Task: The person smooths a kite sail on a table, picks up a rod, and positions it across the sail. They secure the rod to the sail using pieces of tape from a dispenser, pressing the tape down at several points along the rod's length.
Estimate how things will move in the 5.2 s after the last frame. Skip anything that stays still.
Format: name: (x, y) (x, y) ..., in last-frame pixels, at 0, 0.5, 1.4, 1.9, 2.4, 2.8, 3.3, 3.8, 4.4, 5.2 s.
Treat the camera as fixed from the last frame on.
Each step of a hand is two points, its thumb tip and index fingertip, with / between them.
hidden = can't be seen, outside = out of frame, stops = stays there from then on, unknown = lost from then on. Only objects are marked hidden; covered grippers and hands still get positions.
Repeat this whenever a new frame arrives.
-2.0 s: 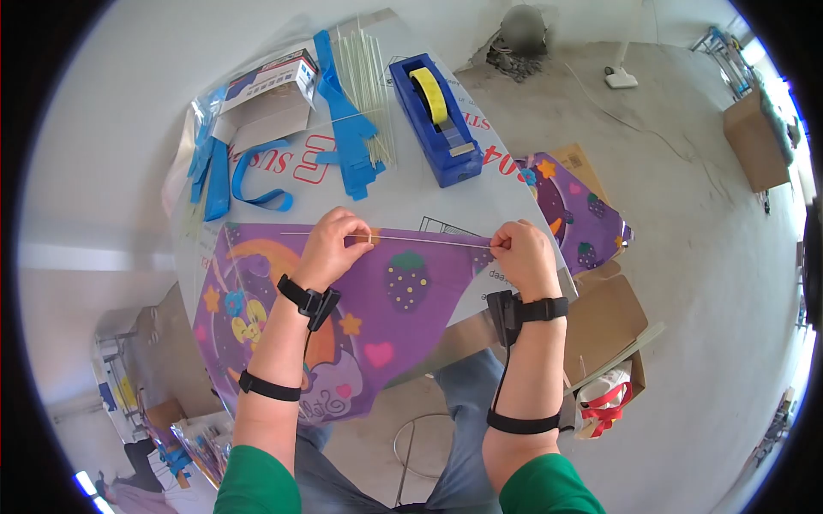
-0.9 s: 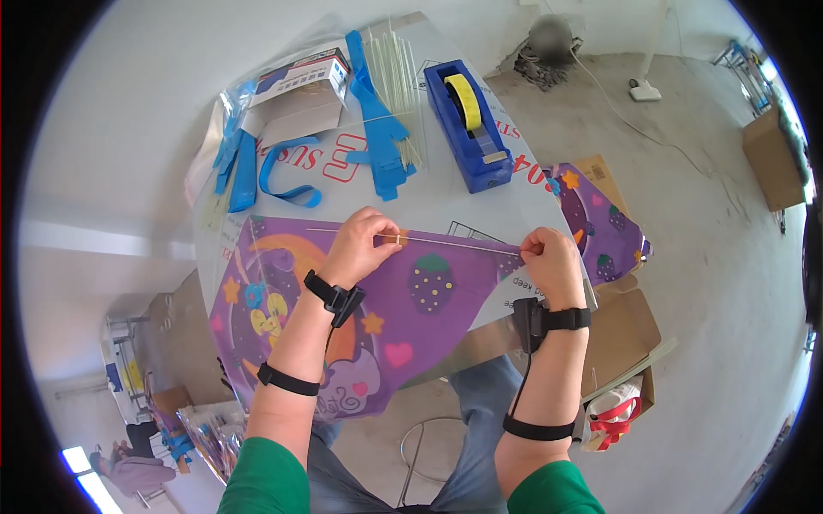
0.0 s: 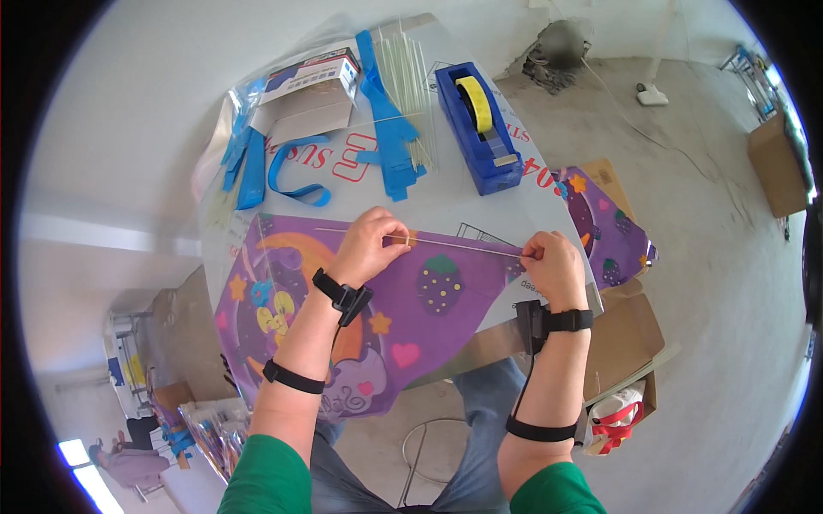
thin white kite rod: hidden hidden (344, 131) (286, 153) (166, 247) (361, 425) (467, 388) (520, 338) (533, 340) (311, 345)
long clear tape strip: hidden hidden hidden hidden hidden hidden (507, 160) (536, 383) (541, 429) (542, 431)
right hand: (529, 262)/(530, 255) (529, 263)/(532, 257) (525, 231)/(529, 228) (518, 219)/(520, 218) (531, 232)/(532, 231) (527, 157)/(529, 146) (504, 144)/(512, 152) (556, 357)/(548, 360) (554, 427)/(548, 427) (564, 442)/(560, 442)

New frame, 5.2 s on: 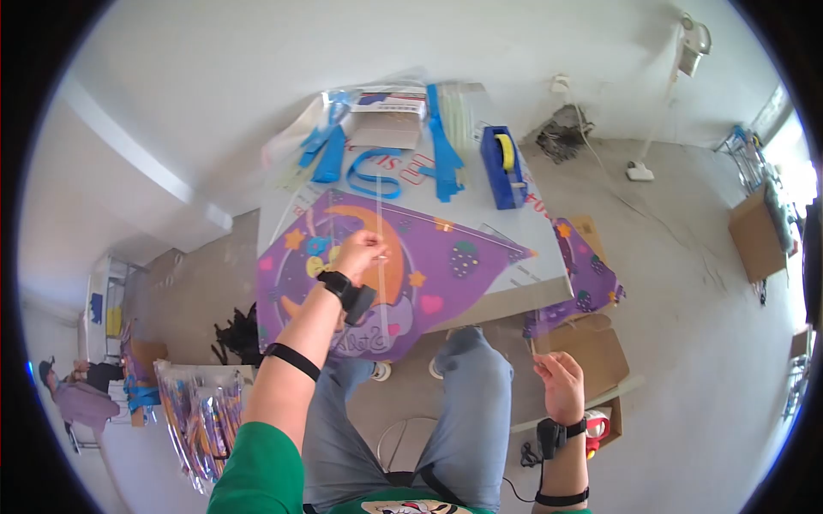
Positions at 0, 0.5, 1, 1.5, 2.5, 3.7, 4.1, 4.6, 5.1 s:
long clear tape strip: (534, 350) (536, 344) (554, 338) (557, 344) (558, 356) (452, 221) stops
left hand: (385, 247)/(382, 242) (348, 251)/(343, 246) (495, 216)/(499, 221) (513, 187)/(514, 194) (514, 200)/(512, 197) (360, 197)/(356, 194) (367, 199)/(364, 198) (372, 201)/(367, 199) (373, 204)/(369, 203)
right hand: (550, 359)/(547, 359) (548, 359)/(545, 361) (570, 353)/(565, 354) (566, 356)/(563, 358) (563, 371)/(562, 372) (535, 251)/(536, 248) (533, 251)/(534, 253) (530, 251)/(537, 247) (529, 251)/(539, 245)

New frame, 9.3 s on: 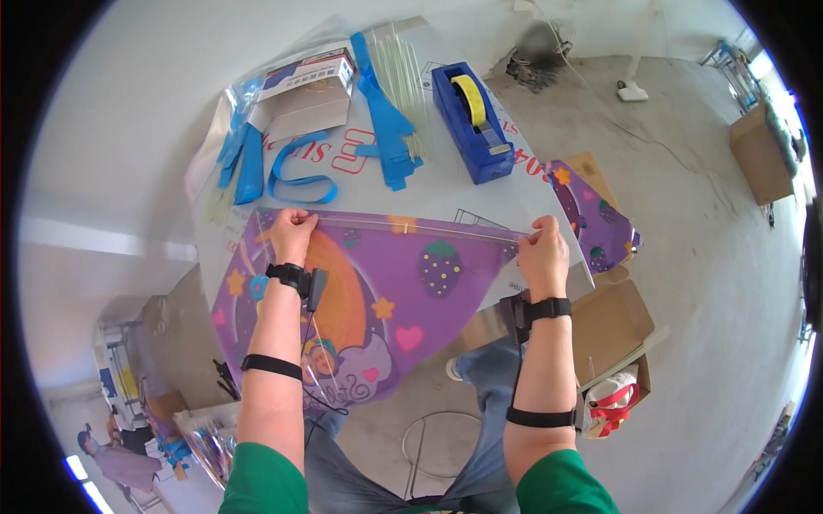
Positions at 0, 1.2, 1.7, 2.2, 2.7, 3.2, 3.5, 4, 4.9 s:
left hand: (314, 216)/(304, 216) (314, 216)/(304, 215) (316, 215)/(303, 215) (314, 214)/(302, 213) (303, 213)/(299, 212) (406, 263)/(400, 221) (408, 267)/(402, 224) (403, 262)/(393, 222) (392, 258)/(391, 220)
right hand: (523, 242)/(537, 228) (526, 239)/(551, 235) (523, 239)/(551, 237) (523, 241)/(551, 238) (540, 237)/(557, 236) (472, 248)/(473, 218) (441, 265)/(439, 233) (451, 265)/(447, 234) (511, 266)/(502, 244)

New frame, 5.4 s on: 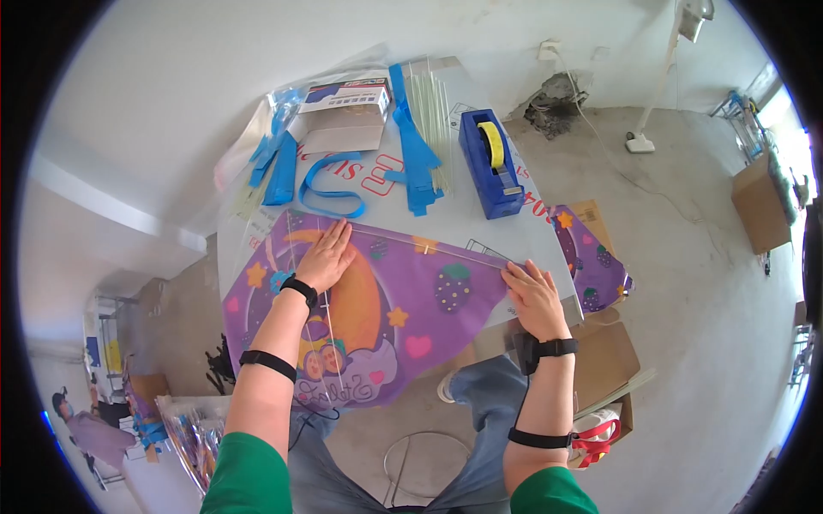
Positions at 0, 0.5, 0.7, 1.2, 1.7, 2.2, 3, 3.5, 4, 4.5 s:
short clear tape piece: hidden hidden hidden (515, 190) (518, 199) (525, 219) (433, 245) stops
right hand: (512, 291)/(506, 273) (537, 201)/(538, 195) (521, 184)/(524, 185) (515, 177)/(518, 185) (519, 198)/(519, 203) (519, 227)/(522, 230) (434, 250)/(444, 244) (436, 250)/(447, 248) stops

